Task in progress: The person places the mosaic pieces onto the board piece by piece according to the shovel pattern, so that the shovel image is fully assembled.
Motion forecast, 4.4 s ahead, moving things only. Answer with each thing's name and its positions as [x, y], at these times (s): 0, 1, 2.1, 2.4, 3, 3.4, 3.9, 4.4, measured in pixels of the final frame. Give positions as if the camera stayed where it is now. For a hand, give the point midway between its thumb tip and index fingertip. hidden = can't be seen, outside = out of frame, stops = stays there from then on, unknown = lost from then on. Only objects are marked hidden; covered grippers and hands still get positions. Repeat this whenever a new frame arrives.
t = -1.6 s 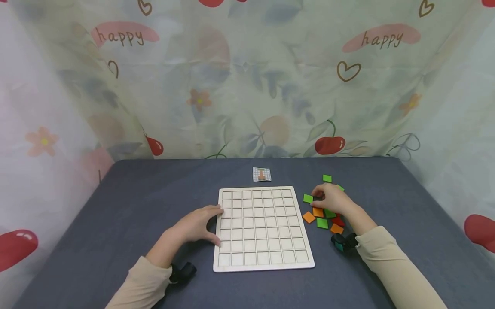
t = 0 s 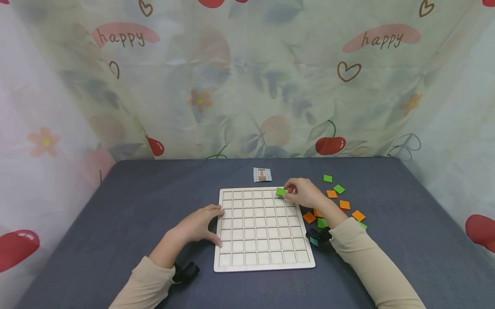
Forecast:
green square mosaic tile: [281, 192] [268, 193] stops
right hand: [283, 192] [269, 192] [286, 186] [314, 178] [328, 178] [327, 178] [327, 179] [323, 177]

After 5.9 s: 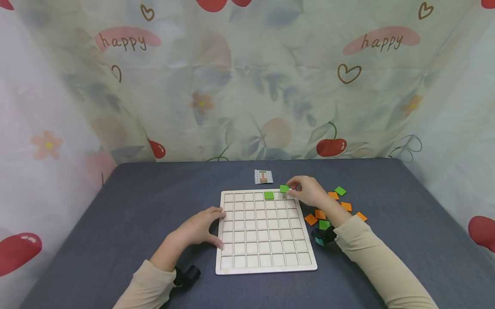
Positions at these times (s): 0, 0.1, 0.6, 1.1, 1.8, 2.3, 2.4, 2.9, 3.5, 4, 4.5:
green square mosaic tile: [285, 189] [282, 190] [268, 194] [260, 195] stops
right hand: [286, 188] [284, 189] [270, 193] [261, 194] [260, 195] [278, 186] [287, 184] [325, 182] [336, 189] stops

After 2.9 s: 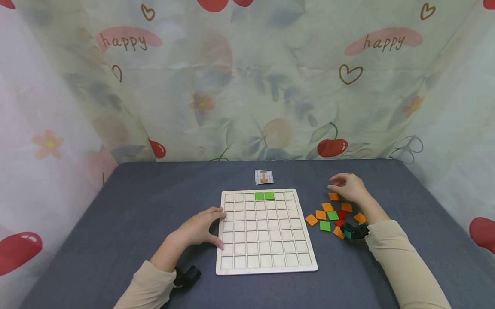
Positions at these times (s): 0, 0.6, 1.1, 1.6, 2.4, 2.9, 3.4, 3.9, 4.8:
green square mosaic tile: [341, 192] [341, 192] [341, 192] [340, 190] [321, 188] [302, 190] [284, 194] [263, 197] [250, 195]
right hand: [326, 183] [337, 190] [337, 191] [337, 189] [319, 187] [300, 190] [283, 193] [263, 196] [250, 194]

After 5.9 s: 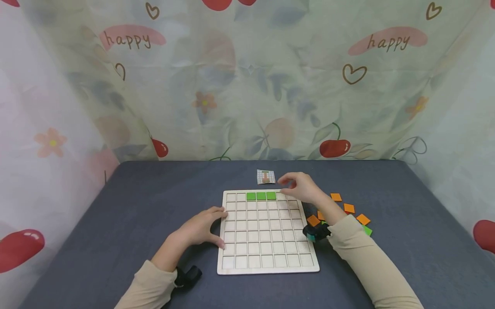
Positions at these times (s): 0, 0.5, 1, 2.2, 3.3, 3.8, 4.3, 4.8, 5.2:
orange square mosaic tile: [313, 221] [313, 221] [313, 221] [309, 212] [280, 205] [265, 204] [262, 204] stops
right hand: [279, 187] [306, 204] [311, 216] [308, 212] [281, 207] [267, 204] [262, 202] stops

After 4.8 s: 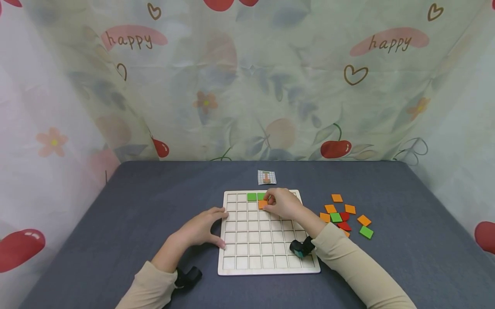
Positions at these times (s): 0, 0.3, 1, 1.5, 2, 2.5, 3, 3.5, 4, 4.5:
orange square mosaic tile: [325, 216] [325, 216] [325, 216] [325, 216] [324, 217] [324, 217] [324, 216] [318, 210] [310, 208] [298, 207]
right hand: [262, 203] [262, 203] [271, 201] [308, 204] [317, 216] [316, 216] [315, 215] [311, 209] [303, 206] [291, 208]

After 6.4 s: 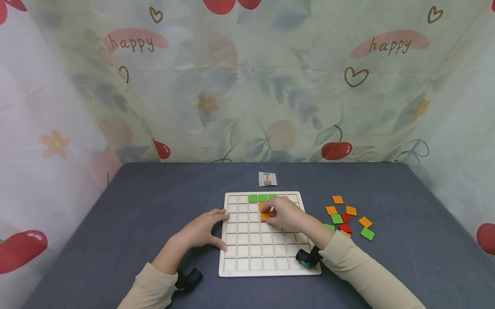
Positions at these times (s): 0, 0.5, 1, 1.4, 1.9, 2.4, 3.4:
right hand: [262, 215] [262, 215] [262, 215] [274, 209] [311, 202] [331, 207] [331, 209]

